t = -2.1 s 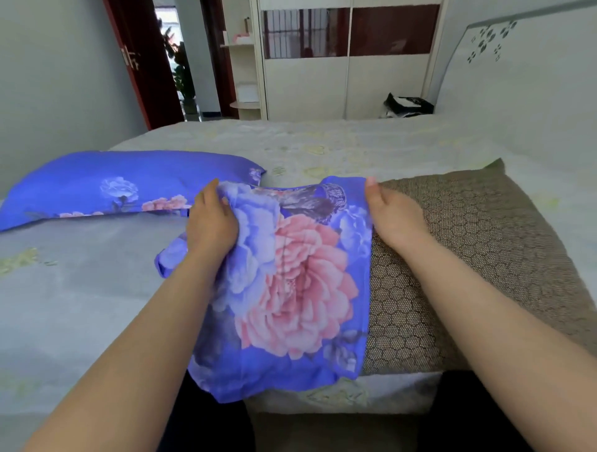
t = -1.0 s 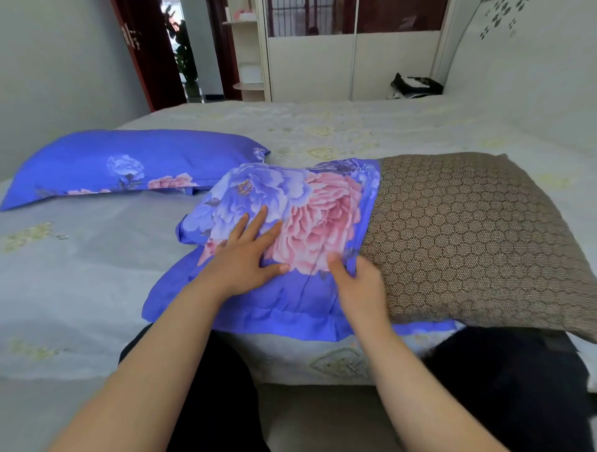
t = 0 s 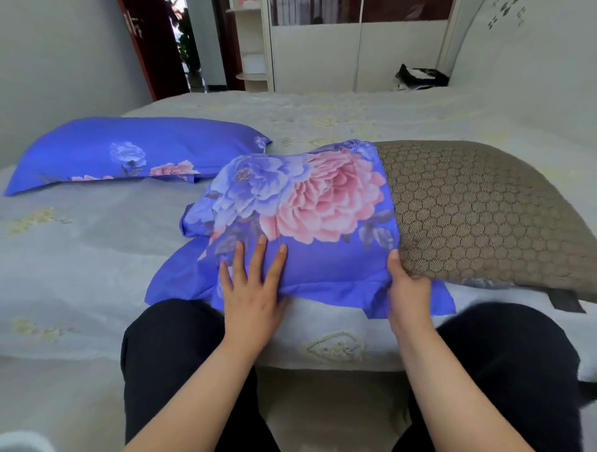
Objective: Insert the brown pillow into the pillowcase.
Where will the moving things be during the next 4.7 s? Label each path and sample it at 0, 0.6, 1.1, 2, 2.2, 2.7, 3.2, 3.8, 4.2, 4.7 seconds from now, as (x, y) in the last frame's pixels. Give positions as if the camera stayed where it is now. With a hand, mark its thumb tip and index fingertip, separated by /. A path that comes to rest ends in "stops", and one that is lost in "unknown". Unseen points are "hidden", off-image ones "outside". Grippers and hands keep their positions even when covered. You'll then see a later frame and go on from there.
brown patterned pillow: (457, 212) outside (321, 119) (335, 115) (334, 114) (329, 112) (320, 115) stops
blue floral pillowcase: (294, 224) (334, 159) (328, 232) (331, 230) (331, 231) (330, 230) (326, 226) (332, 228) (333, 224) (322, 227)
left hand: (288, 290)/(280, 245) (278, 117)/(280, 111) (258, 187)/(231, 167) (289, 178)/(283, 175) (282, 171)/(274, 172) (279, 187)/(268, 184) (250, 192)/(249, 197) (261, 186)/(258, 193) (250, 209)/(224, 229) (220, 213)/(217, 221)
right hand: (390, 250)/(386, 253) (303, 0)/outside (329, 197)/(339, 169) (374, 195)/(375, 189) (386, 192)/(402, 186) (376, 202)/(380, 183) (402, 201)/(407, 208) (417, 182)/(423, 192) (397, 195)/(403, 197) (393, 189)/(400, 191)

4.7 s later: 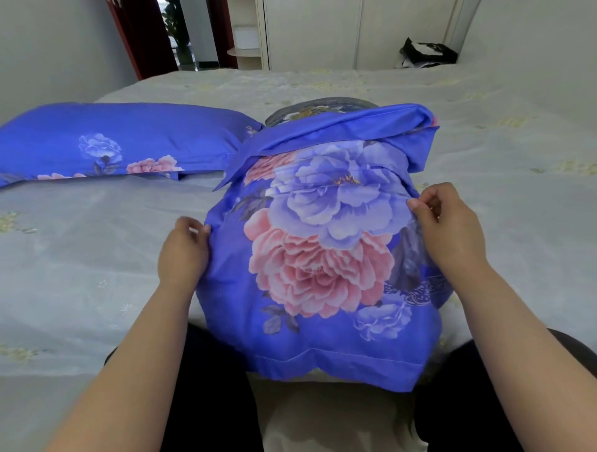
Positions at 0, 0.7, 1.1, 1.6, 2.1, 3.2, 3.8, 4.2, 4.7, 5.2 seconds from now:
brown patterned pillow: (319, 107) (316, 107) (315, 109) (323, 112) (325, 117) stops
blue floral pillowcase: (325, 242) (326, 236) (339, 228) (336, 233) (335, 238) (335, 240) (323, 237) (330, 242) stops
left hand: (205, 225)/(202, 233) (245, 191)/(236, 196) (245, 173)/(254, 191) (267, 174)/(265, 194) (247, 231)/(222, 230) (214, 220)/(214, 225) (211, 224)/(201, 229) (229, 223)/(238, 236) (225, 220)/(230, 237) (237, 221)/(240, 236)
right hand: (412, 200)/(419, 202) (417, 194)/(426, 202) (422, 171)/(419, 189) (380, 190)/(390, 207) (422, 234)/(428, 235) (449, 235)/(430, 238) (356, 240)/(364, 218) (365, 244)/(372, 223) (374, 240)/(375, 225) (392, 240)/(402, 231)

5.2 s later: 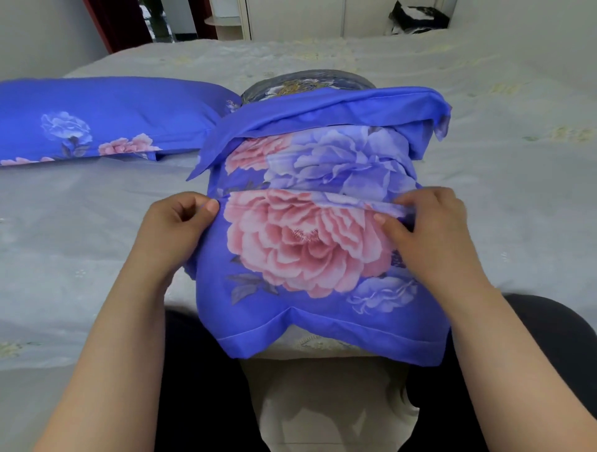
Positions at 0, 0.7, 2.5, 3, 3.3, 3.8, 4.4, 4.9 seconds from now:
brown patterned pillow: (306, 83) (310, 86) (311, 95) (308, 101) (309, 102) (306, 97) (322, 107) (301, 108)
blue floral pillowcase: (315, 222) (329, 218) (343, 237) (338, 245) (337, 244) (340, 233) (323, 254) (337, 254)
left hand: (216, 200)/(221, 216) (226, 192)/(215, 208) (246, 231)/(271, 243) (240, 283)/(217, 293) (240, 258)/(238, 273) (272, 257)/(276, 261) (238, 268)/(237, 269) (275, 263)/(280, 284)
right hand: (383, 214)/(393, 204) (412, 217)/(425, 226) (445, 210)/(426, 215) (430, 235)/(450, 243) (445, 240)/(454, 257) (421, 240)/(415, 222) (397, 269)/(398, 277) (450, 236)/(438, 227)

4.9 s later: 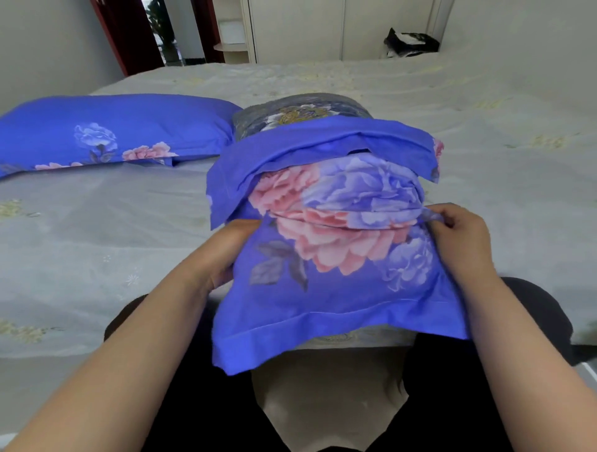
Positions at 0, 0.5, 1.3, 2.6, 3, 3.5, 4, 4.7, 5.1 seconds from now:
brown patterned pillow: (300, 111) (297, 110) (310, 113) hidden (357, 87) (337, 95) (346, 97) (352, 100) (341, 96)
blue floral pillowcase: (331, 231) (324, 232) (330, 245) (373, 182) (338, 226) (341, 208) (344, 205) (343, 200) (339, 197)
left hand: (279, 235)/(283, 249) (255, 237)/(265, 247) (309, 221)/(287, 231) (303, 174)/(316, 186) (250, 179)/(274, 192) (303, 211)/(309, 184) (302, 176)/(295, 179) (286, 177)/(279, 195) (270, 188)/(266, 201)
right hand: (426, 218)/(417, 211) (427, 215)/(424, 207) (346, 196)/(386, 210) (398, 84)/(396, 85) (270, 182)/(268, 177) (378, 233)/(396, 186) (431, 211)/(431, 224) (424, 180)/(404, 209) (400, 189)/(412, 188)

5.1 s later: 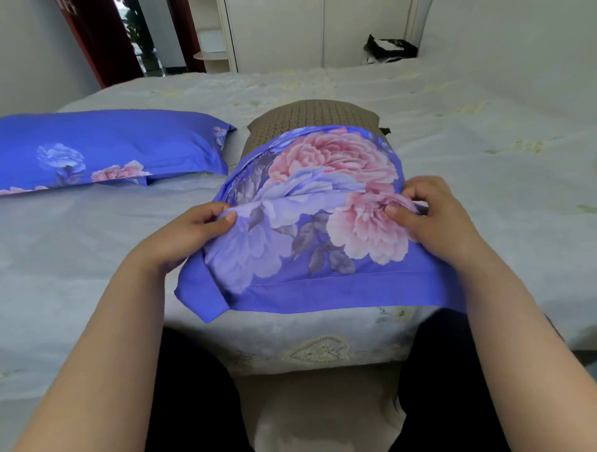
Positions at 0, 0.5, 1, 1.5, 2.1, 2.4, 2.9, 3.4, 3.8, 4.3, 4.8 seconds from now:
brown patterned pillow: (315, 116) (309, 118) (303, 120) (325, 113) (419, 189) (420, 193) (427, 197) (476, 181) (503, 188) (536, 213) (517, 156)
blue floral pillowcase: (319, 222) (312, 221) (305, 219) (317, 216) (267, 213) (261, 217) (263, 212) (305, 215) (299, 221) (323, 220) (319, 224)
left hand: (244, 217)/(242, 228) (247, 224)/(239, 235) (277, 235)/(253, 200) (258, 208)/(258, 204) (224, 192)/(233, 180) (192, 230)/(193, 251) (186, 224)/(187, 246) (158, 204)/(172, 221) (166, 221)/(175, 233) (181, 235)/(181, 254) (194, 139)/(221, 168)
right hand: (384, 210)/(395, 209) (384, 194)/(398, 205) (305, 197)/(345, 154) (386, 180)/(385, 194) (315, 235)/(334, 250) (320, 251)/(325, 268) (302, 260)/(306, 274) (457, 229)/(474, 246) (392, 141)/(413, 143) (460, 163)/(462, 161) (430, 190)/(441, 194)

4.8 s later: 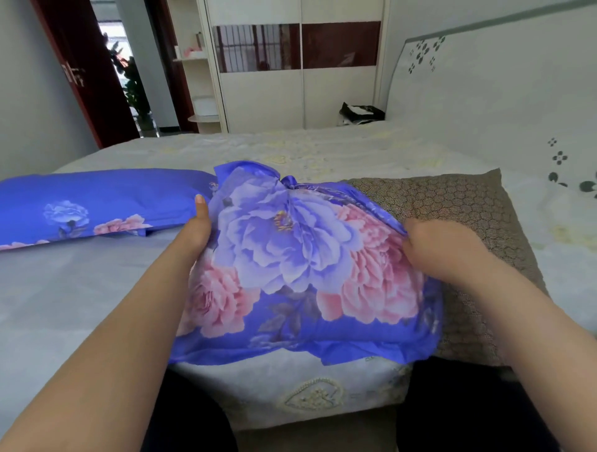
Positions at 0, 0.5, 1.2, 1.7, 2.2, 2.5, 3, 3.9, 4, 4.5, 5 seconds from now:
brown patterned pillow: (457, 207) (467, 197) (453, 193) (468, 297) (489, 229) (468, 214) (489, 245) (474, 262) (482, 263) (532, 242) (509, 233)
blue floral pillowcase: (308, 266) (308, 280) (300, 308) (306, 292) (322, 262) (316, 273) (319, 274) (305, 276) (306, 275) (320, 253) (332, 261)
left hand: (201, 197)/(221, 220) (204, 199)/(235, 220) (173, 191)/(181, 206) (166, 189)/(167, 206) (232, 200)/(221, 191) (315, 233)/(297, 207) (310, 245)/(300, 222) (316, 343)/(278, 304) (303, 356)/(281, 302) (238, 225)/(222, 201) (318, 228)/(323, 216)
right hand: (396, 235)/(406, 237) (316, 151)/(333, 173) (311, 189)/(322, 187) (371, 171)/(402, 173) (421, 185)/(435, 195) (369, 202)/(386, 211) (412, 205)/(430, 211) (361, 362)/(397, 310) (393, 329)/(406, 307) (371, 172)/(387, 190) (367, 179)/(376, 198)

